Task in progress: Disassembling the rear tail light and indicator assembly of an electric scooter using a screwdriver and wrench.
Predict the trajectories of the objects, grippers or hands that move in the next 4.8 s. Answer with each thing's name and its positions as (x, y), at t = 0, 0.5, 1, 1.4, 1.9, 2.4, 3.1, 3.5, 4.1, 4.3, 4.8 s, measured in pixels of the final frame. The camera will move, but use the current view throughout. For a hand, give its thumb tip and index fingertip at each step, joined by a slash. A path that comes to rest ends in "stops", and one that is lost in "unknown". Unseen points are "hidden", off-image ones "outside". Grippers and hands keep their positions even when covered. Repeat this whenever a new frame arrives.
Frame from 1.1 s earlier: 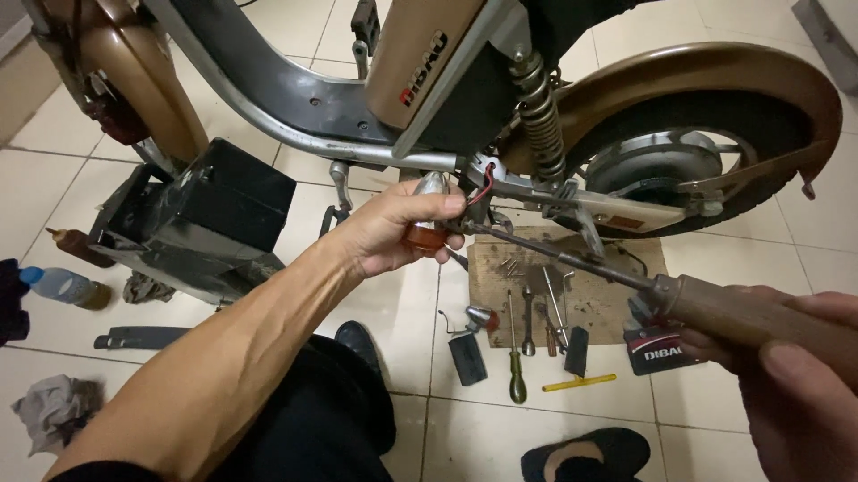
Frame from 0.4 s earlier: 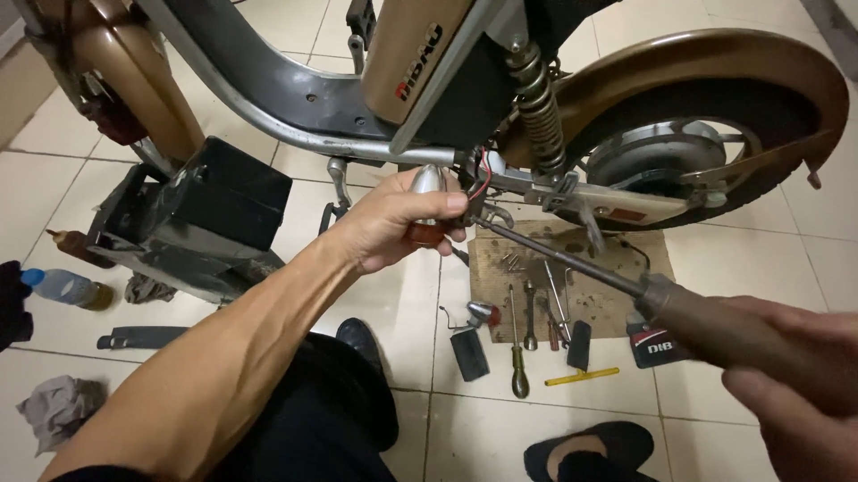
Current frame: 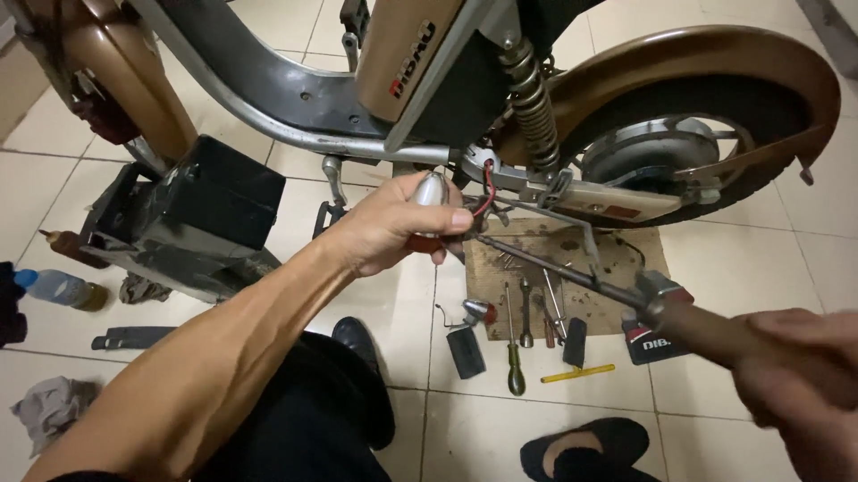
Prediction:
long wooden-handled screwdriver: (662, 313) (653, 310) (660, 296) (659, 297) (657, 294) (652, 290) (652, 294) (650, 291) (644, 298) (640, 294) (638, 302)
left hand: (468, 222)/(444, 215) (468, 215)/(445, 211) (468, 214)/(444, 210) (465, 211)/(444, 207) (463, 209)/(444, 203) (462, 204)/(449, 205) (462, 200)/(453, 202) (462, 202)/(455, 204) (461, 207)/(461, 187) (457, 205)/(445, 205) (468, 207)/(455, 205)
right hand: (734, 376)/(758, 338) (735, 354)/(741, 330) (753, 357)/(750, 325) (756, 350)/(771, 290) (738, 362)/(748, 298) (726, 352)/(738, 289) (738, 349)/(757, 301) (743, 341)/(759, 295) (730, 335)/(745, 298) (720, 339)/(739, 299) (727, 323)/(711, 310)

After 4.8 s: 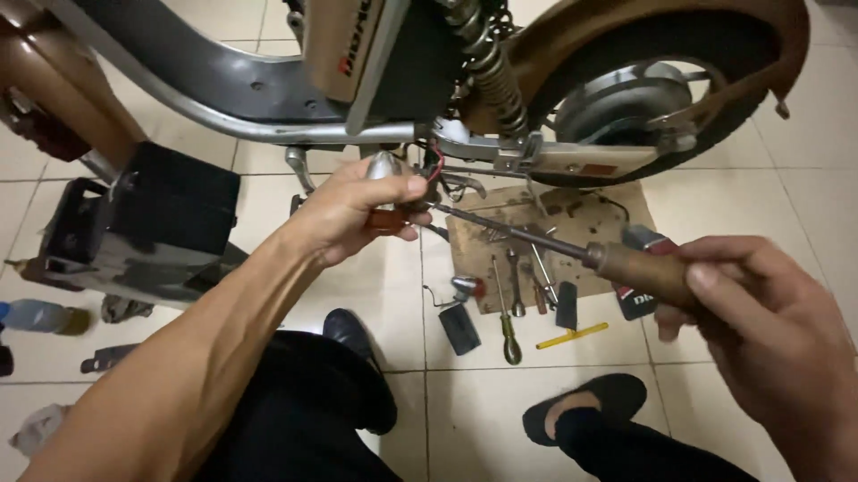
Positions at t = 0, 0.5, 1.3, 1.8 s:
long wooden-handled screwdriver: (607, 261) (601, 260) (617, 256) (545, 247)
left hand: (424, 184)/(413, 184) (421, 180)/(409, 180) (436, 176)/(428, 175) (429, 153)/(431, 158)
right hand: (695, 273)/(680, 261) (652, 316)/(663, 251) (657, 295)/(655, 246) (496, 293)/(509, 275)

